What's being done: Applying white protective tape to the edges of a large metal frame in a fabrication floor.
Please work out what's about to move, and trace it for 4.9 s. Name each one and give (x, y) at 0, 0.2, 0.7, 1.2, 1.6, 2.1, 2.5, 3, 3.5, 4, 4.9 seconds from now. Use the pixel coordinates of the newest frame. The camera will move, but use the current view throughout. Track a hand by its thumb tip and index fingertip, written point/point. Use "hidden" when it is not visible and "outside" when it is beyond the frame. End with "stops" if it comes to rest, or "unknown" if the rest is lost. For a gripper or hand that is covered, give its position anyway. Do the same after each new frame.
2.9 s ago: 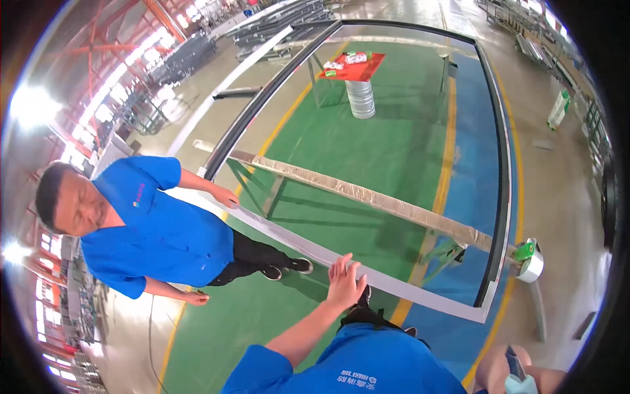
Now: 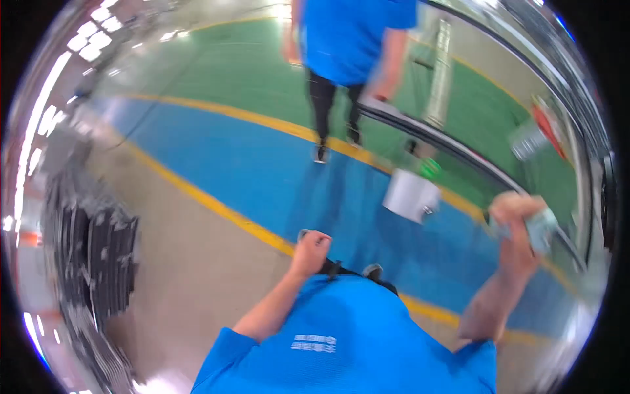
white protective tape roll: (411, 196) (411, 196) (424, 209) (416, 220) (416, 255) (461, 256) (480, 201) (490, 176) (492, 179) (491, 190) (524, 288)
light blue utility knife: (537, 227) (531, 236) (462, 229) (442, 236) (448, 234) (483, 205) (512, 178) (497, 150) (492, 147) (495, 156) (534, 263)
left hand: (327, 239)/(326, 239) (380, 253)/(373, 254) (426, 200)/(416, 177) (424, 204)/(414, 192) (397, 255)/(392, 254) (429, 283)/(436, 257) (474, 234)/(455, 213) (496, 200)/(469, 202) (496, 194)/(478, 194) (489, 202)/(474, 204) (506, 301)/(505, 292)
right hand: (512, 211)/(513, 211) (523, 231)/(522, 230) (453, 224)/(453, 225) (438, 227)/(432, 224) (447, 240)/(432, 238) (483, 220)/(467, 218) (507, 189)/(497, 184) (496, 160)/(493, 161) (491, 153)/(480, 156) (492, 159)/(484, 165) (533, 268)/(523, 272)

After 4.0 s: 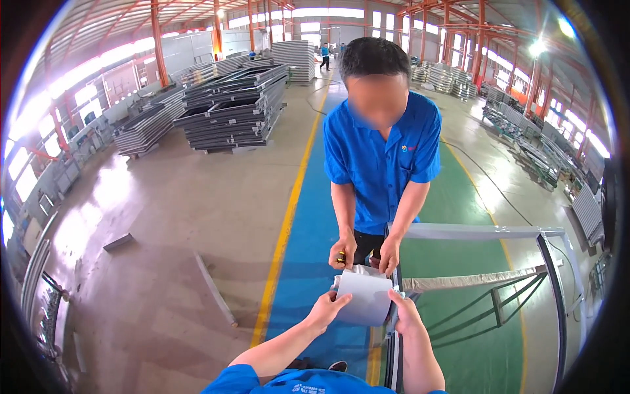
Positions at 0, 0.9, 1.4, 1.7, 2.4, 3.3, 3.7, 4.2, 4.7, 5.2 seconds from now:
white protective tape roll: (363, 297) (290, 382) outside outside hidden hidden hidden hidden hidden hidden
light blue utility knife: (399, 297) outside outside outside hidden hidden hidden hidden hidden hidden
left hand: (350, 295)/(347, 296) (268, 373)/(279, 377) outside outside unknown
right hand: (391, 289)/(386, 294) outside outside outside unknown

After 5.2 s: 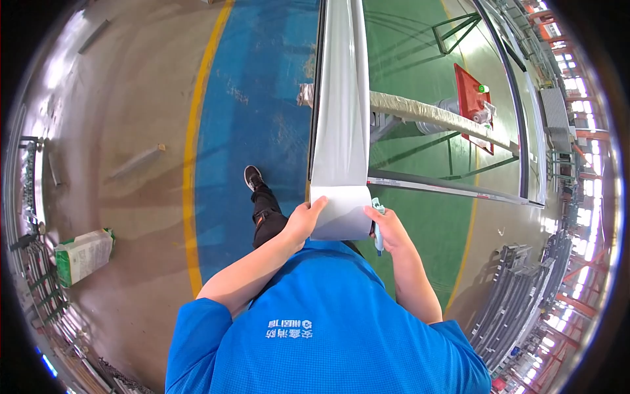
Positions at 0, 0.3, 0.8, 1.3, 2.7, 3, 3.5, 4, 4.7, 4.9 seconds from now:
white protective tape roll: (341, 213) (339, 209) (330, 206) (335, 206) (323, 210) (319, 213) (293, 210) (334, 182) (437, 182) (442, 182)
light blue utility knife: (378, 222) (376, 220) (339, 174) (410, 188) (408, 188) (421, 202) (352, 187) (394, 221) (439, 180) (445, 179)
left hand: (323, 197)/(324, 208) (319, 181)/(327, 199) (312, 175)/(320, 194) (322, 181)/(317, 203) (315, 187)/(310, 198) (317, 191)/(313, 198) (292, 194)/(292, 201) (318, 167)/(326, 161) (300, 202)/(312, 168) (296, 188)/(316, 165)
right hand: (365, 207)/(364, 216) (362, 207)/(362, 214) (324, 172)/(324, 181) (418, 173)/(413, 175) (410, 183)/(406, 182) (418, 192)/(418, 193) (352, 199)/(354, 180) (371, 229)/(392, 217) (433, 185)/(447, 184) (438, 185)/(453, 182)

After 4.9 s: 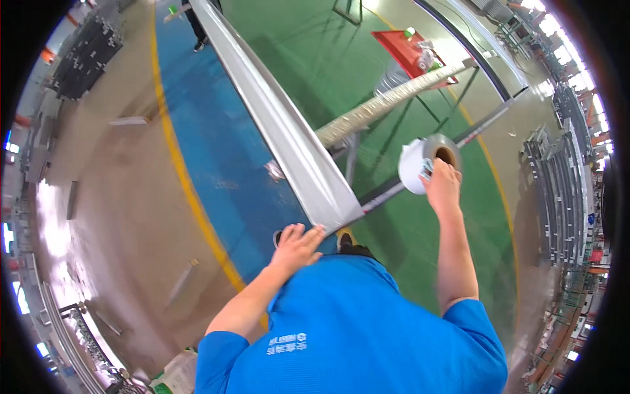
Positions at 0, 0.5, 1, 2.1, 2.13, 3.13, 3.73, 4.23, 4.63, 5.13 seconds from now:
white protective tape roll: (429, 164) (430, 178) (432, 169) stops
light blue utility knife: (426, 169) (438, 186) (374, 231) (367, 249) (361, 250) (343, 248) (337, 257) (339, 259) (382, 261) (422, 271)
left hand: (318, 256)/(321, 231) (307, 207)/(298, 179) (326, 191)/(336, 174) (331, 209)/(331, 208) (331, 212)/(330, 210) (316, 235)/(313, 237) (330, 224)/(309, 217) (273, 132)/(274, 113) (231, 79)/(222, 91) (224, 65)/(233, 70)
right hand: (424, 178)/(434, 167) (432, 183)/(448, 167) (370, 223)/(369, 228) (364, 242)/(366, 247) (357, 243)/(360, 248) (334, 233)/(337, 236) (336, 239)/(339, 241) (340, 240)/(343, 242) (383, 244)/(381, 250) (424, 255)/(425, 259)

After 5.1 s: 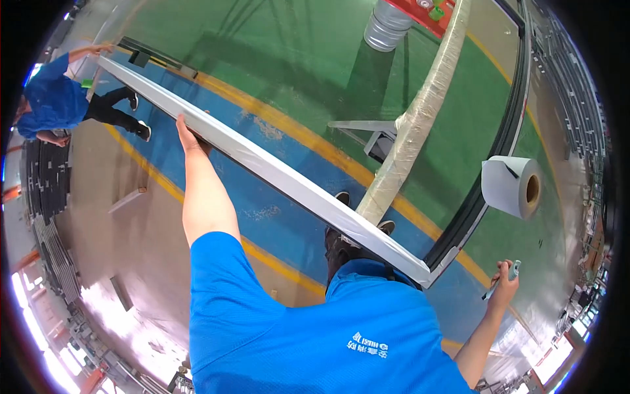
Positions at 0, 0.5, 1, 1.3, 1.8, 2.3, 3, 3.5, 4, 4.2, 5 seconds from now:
white protective tape roll: (511, 186) (511, 186) (511, 186) (511, 186) (515, 183) (513, 170) (511, 225) (513, 222) (506, 226) (507, 234) (551, 140)
light blue utility knife: (504, 278) (526, 268) (520, 267) (534, 243) (521, 209) (524, 156) (535, 183) (536, 187) (529, 195) (525, 204) (540, 117)
left hand: (181, 116)/(194, 110) (232, 150)/(246, 148) (298, 205)/(300, 191) (304, 200)/(297, 201) (315, 227)/(297, 238) (466, 234)/(456, 229) (538, 225)/(522, 236) (541, 226)/(525, 236) (530, 235)/(514, 240) (527, 243)/(512, 245) (564, 157)/(556, 150)
right hand: (505, 263)/(505, 262) (518, 256)/(517, 255) (517, 267)/(518, 263) (527, 246)/(534, 236) (523, 215)/(524, 201) (535, 175)/(520, 154) (538, 200)/(527, 194) (537, 204)/(527, 195) (528, 213)/(521, 202) (525, 220)/(521, 211) (548, 130)/(542, 124)

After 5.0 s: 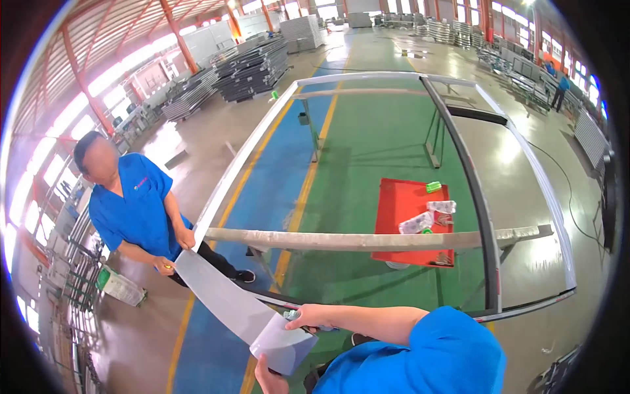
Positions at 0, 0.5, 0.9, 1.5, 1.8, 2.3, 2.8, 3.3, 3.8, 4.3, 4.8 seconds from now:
white protective tape roll: (283, 345) (397, 388) (484, 377) (560, 327) (577, 313) (590, 275) (582, 268) (579, 270) (579, 273) (577, 274) (572, 277)
light blue utility knife: (294, 316) (398, 354) (473, 352) (549, 306) (566, 294) (585, 255) (584, 247) (582, 250) (580, 252) (578, 254) (575, 256)
left hand: (264, 361)/(273, 352) outside/(375, 392) outside/(457, 390) (552, 349)/(541, 347) (573, 331)/(561, 334) (591, 287)/(579, 293) (585, 275)/(576, 280) (579, 280)/(572, 284) (577, 283)/(573, 283) (574, 284)/(570, 285) (564, 289)/(563, 287)
right hand: (284, 328)/(297, 330) (391, 368)/(399, 367) (476, 365)/(473, 362) (552, 317)/(548, 317) (569, 303)/(566, 304) (586, 263)/(583, 265) (583, 253)/(581, 252) (580, 256)/(579, 254) (579, 259)/(578, 258) (577, 261)/(576, 260) (574, 264)/(573, 262)

